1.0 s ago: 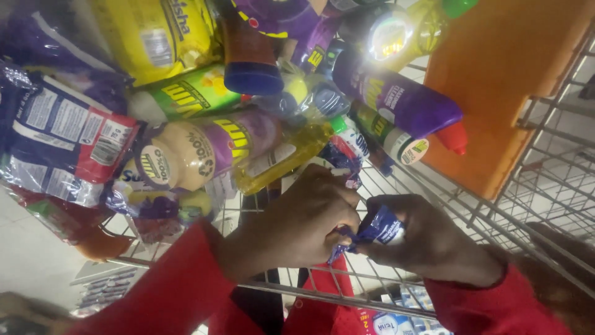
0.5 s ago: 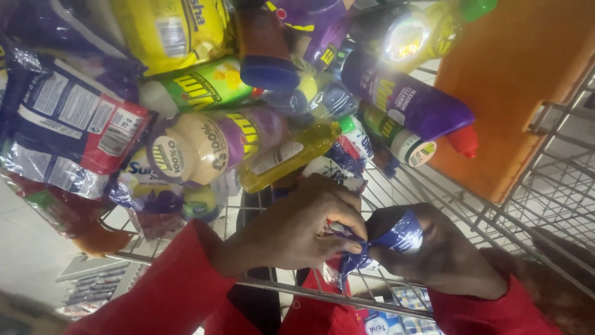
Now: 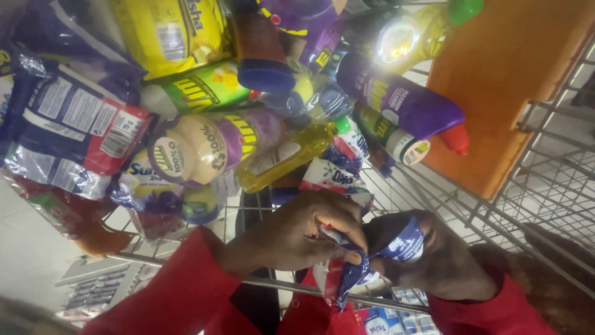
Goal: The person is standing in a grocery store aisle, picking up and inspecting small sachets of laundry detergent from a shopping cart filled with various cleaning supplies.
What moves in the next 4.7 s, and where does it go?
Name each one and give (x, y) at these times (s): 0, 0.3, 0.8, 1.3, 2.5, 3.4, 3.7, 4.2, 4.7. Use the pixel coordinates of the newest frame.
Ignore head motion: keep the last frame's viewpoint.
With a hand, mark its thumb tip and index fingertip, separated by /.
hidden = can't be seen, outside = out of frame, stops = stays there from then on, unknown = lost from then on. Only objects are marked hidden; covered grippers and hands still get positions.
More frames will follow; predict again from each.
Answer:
blue, red and white detergent sachet strip: (367, 254) (372, 261) (370, 242) (375, 217) (345, 218) (359, 213) (355, 208) (357, 208) (357, 228)
left hand: (362, 262)/(369, 255) (365, 266)/(371, 257) (352, 268)/(354, 251) (351, 221)/(360, 206) (348, 212)/(319, 228) (366, 178)/(346, 197) (365, 185)/(363, 193) (354, 184)/(353, 206) (346, 207)/(369, 210)
right hand: (366, 272)/(366, 259) (372, 272)/(368, 266) (362, 250)/(357, 248) (370, 218)/(376, 208) (441, 207)/(435, 148) (389, 182)/(387, 191) (387, 188)/(372, 180) (383, 207)/(376, 191) (387, 208)/(375, 217)

